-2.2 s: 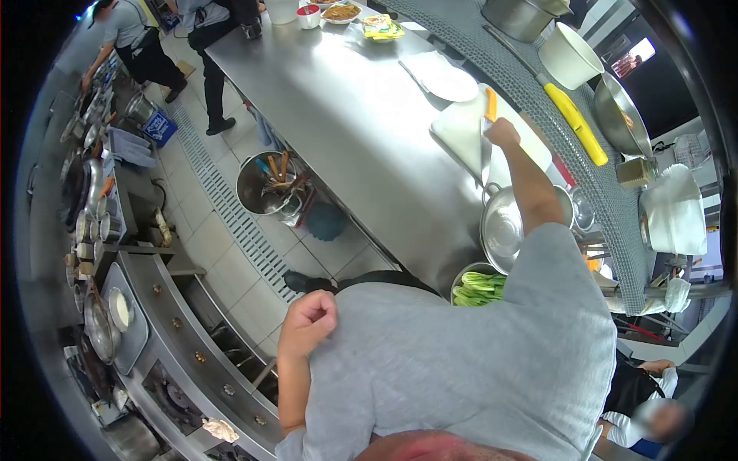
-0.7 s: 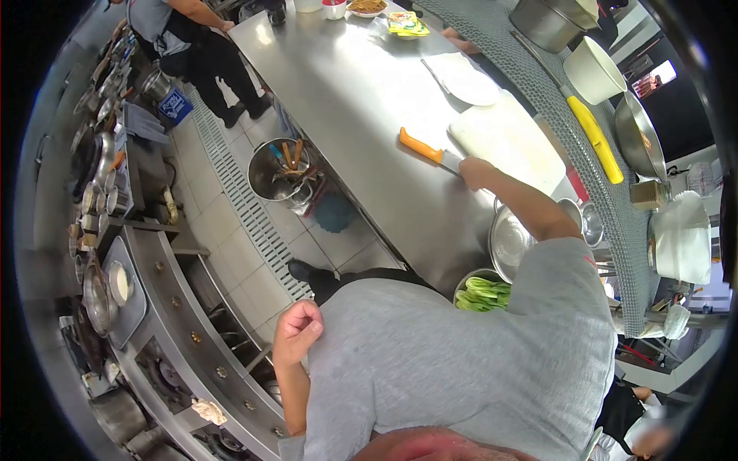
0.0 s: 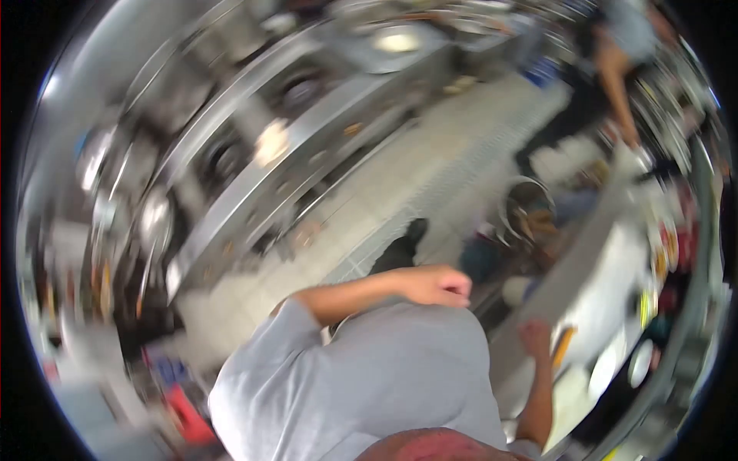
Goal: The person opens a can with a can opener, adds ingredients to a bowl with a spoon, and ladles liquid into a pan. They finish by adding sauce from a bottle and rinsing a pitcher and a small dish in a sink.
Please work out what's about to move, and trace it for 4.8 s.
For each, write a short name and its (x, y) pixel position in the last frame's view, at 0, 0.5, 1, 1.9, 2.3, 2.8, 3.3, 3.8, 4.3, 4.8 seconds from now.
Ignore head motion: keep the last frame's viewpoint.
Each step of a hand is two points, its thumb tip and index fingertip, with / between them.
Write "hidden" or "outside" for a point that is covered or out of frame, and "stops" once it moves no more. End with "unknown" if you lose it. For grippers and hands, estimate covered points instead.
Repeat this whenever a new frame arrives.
steel ladle with wooden handle: (151, 256) (151, 256) (149, 256) (156, 249) (193, 266) (358, 257) (332, 187) (304, 107) (133, 64) (144, 49)
frying pan with black handle: (158, 222) (158, 222) (158, 222) (157, 221) (188, 196) (248, 157) (276, 146) (233, 134) (172, 133) (159, 136)
left hand: (465, 306)/(456, 301) (219, 240)/(213, 238) (147, 287)/(142, 286) (163, 259)/(163, 268) (178, 275)/(176, 277) (218, 248)/(215, 248) (244, 235)/(244, 232) (204, 217)/(205, 217) (158, 198)/(161, 199) (151, 182)/(153, 184)
right hand: (517, 329)/(525, 327) (427, 283)/(429, 271) (329, 307)/(335, 300) (162, 263)/(162, 268) (209, 295)/(217, 298) (348, 321)/(355, 318) (535, 351)/(534, 345) (341, 204)/(344, 193) (165, 70)/(165, 66) (163, 42)/(164, 40)

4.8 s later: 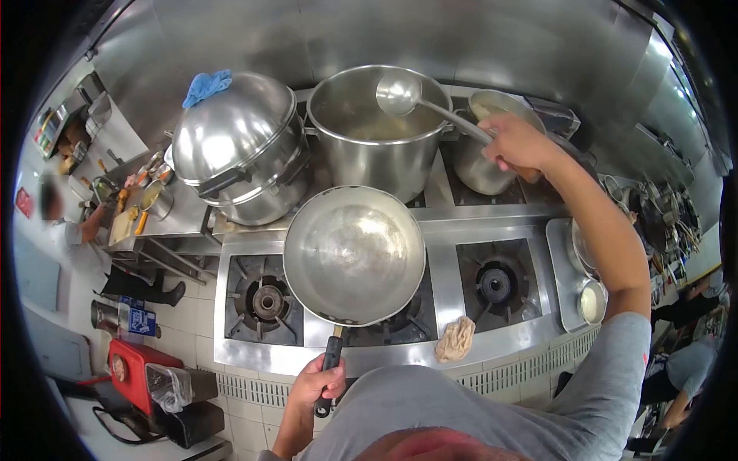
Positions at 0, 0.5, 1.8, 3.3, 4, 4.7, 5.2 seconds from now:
steel ladle with wooden handle: (452, 118) (429, 118) (471, 120) (436, 109) (419, 125) (453, 120) (456, 200)
frying pan with black handle: (354, 256) (356, 238) (367, 226) (339, 227) (337, 225) (343, 230) (336, 236)
left hand: (340, 369)/(339, 368) (351, 355)/(352, 354) (348, 340)/(358, 342) (328, 345)/(333, 347) (324, 343)/(328, 343) (325, 342)/(333, 343) (319, 346)/(329, 347)
right hand: (487, 153)/(484, 143) (454, 126)/(448, 121) (537, 116)/(510, 112) (475, 123)/(458, 110) (443, 109)/(446, 111) (523, 109)/(495, 106) (543, 219)/(506, 190)

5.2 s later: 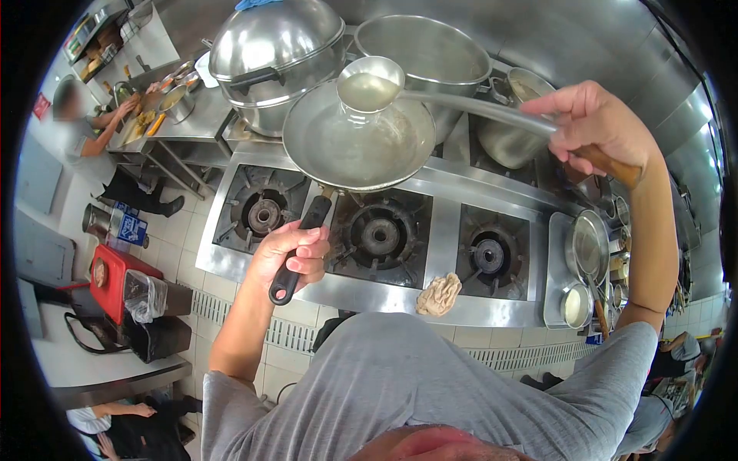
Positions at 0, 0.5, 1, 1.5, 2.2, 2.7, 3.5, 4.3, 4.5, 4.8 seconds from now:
steel ladle with wooden handle: (484, 108) (482, 82) (459, 64) (455, 70) (481, 53) (474, 100) (464, 54) (460, 65) (487, 66) (569, 138)
frying pan with black handle: (359, 136) (352, 128) (349, 116) (349, 119) (357, 132) (349, 139) (335, 135) (330, 136) (345, 143) (404, 174)
left hand: (313, 230)/(324, 233) (311, 228)/(318, 229) (308, 226)/(313, 229) (310, 225)/(313, 228) (315, 222)/(324, 224) (307, 230)/(315, 232) (299, 235)/(304, 236) (285, 233)/(289, 234) (292, 234)/(296, 236) (337, 250)/(342, 251)
right hand: (561, 143)/(530, 115) (565, 144)/(534, 103) (491, 76)/(479, 70) (475, 62)/(472, 66) (540, 52)/(519, 50) (547, 125)/(521, 106) (511, 82)/(497, 66) (483, 63)/(485, 68) (522, 73)/(515, 71) (616, 159)/(590, 154)

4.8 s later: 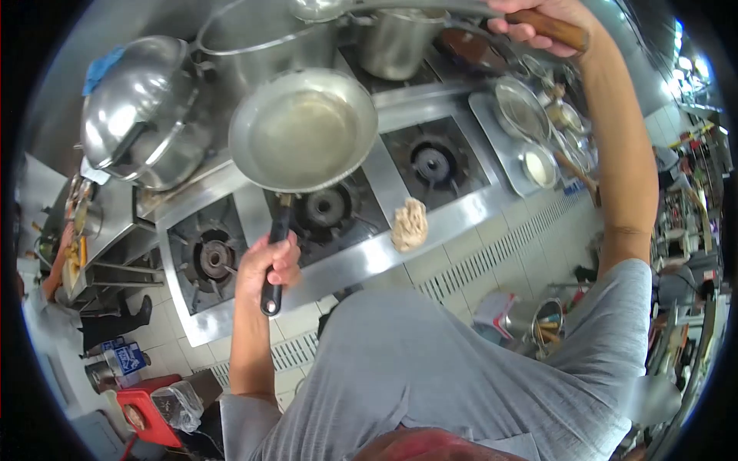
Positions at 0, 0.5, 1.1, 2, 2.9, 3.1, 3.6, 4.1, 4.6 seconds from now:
steel ladle with wooden handle: (444, 6) (529, 174) (526, 200) (513, 198) (531, 228) (543, 245) (521, 348) outside outside
frying pan with black handle: (302, 131) (441, 153) (470, 168) (457, 155) stops
left hand: (285, 241)/(290, 239) (423, 232)/(420, 233) (461, 223)/(456, 225) (432, 248)/(433, 249) (510, 255)/(516, 260) (516, 266)/(518, 267) (505, 346)/(502, 348) outside outside
right hand: (503, 1)/(474, 11) (554, 199)/(541, 179) (537, 252)/(541, 230) (525, 252)/(528, 233) (523, 271)/(526, 250) (524, 303)/(536, 283) (452, 455)/(450, 453) outside outside

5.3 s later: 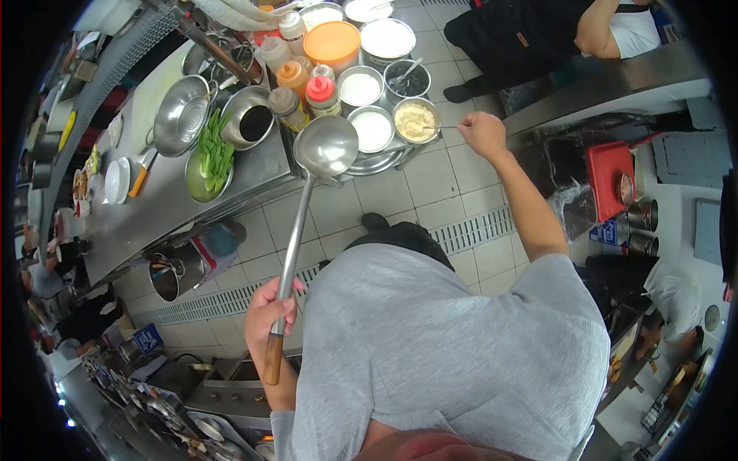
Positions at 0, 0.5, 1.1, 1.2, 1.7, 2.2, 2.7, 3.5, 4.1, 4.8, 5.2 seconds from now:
steel ladle with wooden handle: (294, 244) (322, 225) (287, 252) (286, 254) (290, 253) (293, 246) (258, 293) (267, 298) (272, 291) (289, 262) (283, 265)
small metal spoon: (444, 127) (419, 126) (437, 118) (418, 123) (391, 133) (372, 131) (332, 139) (327, 149) (335, 144) (432, 125) (449, 147)
left hand: (289, 301)/(301, 288) (314, 264)/(326, 256) (282, 310)/(294, 298) (282, 307)/(294, 295) (286, 305)/(299, 295) (288, 286)/(301, 278) (269, 346)/(278, 332) (280, 344)/(287, 332) (281, 336)/(289, 324) (279, 317)/(293, 306) (276, 326)/(289, 312)
right hand: (463, 127)/(464, 127) (453, 126)/(457, 123) (467, 123)/(470, 126) (449, 124)/(452, 127) (414, 125)/(418, 126) (410, 121)/(413, 118) (360, 128)/(364, 129) (348, 135)/(353, 135) (362, 133)/(365, 130) (443, 134)/(445, 129) (456, 159)/(460, 159)

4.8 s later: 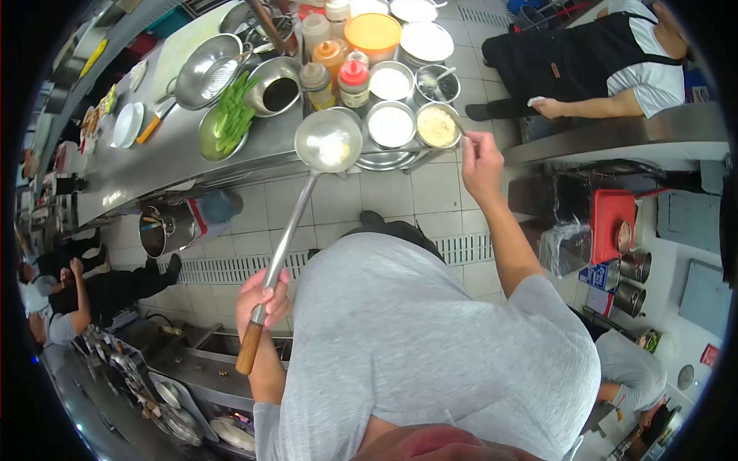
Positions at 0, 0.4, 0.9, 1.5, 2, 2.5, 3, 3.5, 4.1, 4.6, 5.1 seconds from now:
steel ladle with wooden handle: (289, 233) (282, 234) (264, 259) (226, 293) (235, 420) (255, 440) (240, 437) (229, 435) (233, 432) (229, 436) (224, 433)
small metal spoon: (459, 128) (466, 156) (454, 141) hidden hidden hidden hidden hidden hidden hidden hidden
red-capped sauce bottle: (354, 83) (354, 83) (354, 83) (362, 69) (316, 60) (158, 195) (174, 351) (196, 395) (179, 387) (178, 379) (194, 401)
left hand: (267, 288)/(284, 279) (262, 296)/(278, 284) (254, 323)/(268, 310) (243, 327)/(246, 311) (250, 424)/(246, 416) (257, 434)/(260, 434) (242, 431)/(245, 429) (231, 426)/(235, 424) (232, 426)/(235, 423) (231, 428)/(237, 427) (224, 426)/(229, 423)
right hand: (466, 140)/(469, 136) (471, 170)/(474, 171) (473, 144)/(472, 145) (345, 86)/(360, 63) (298, 58)/(315, 29) (168, 203)/(147, 179) (180, 356)/(172, 355) (203, 403)/(198, 400) (185, 391)/(176, 393) (184, 384)/(179, 384) (201, 409)/(196, 406)

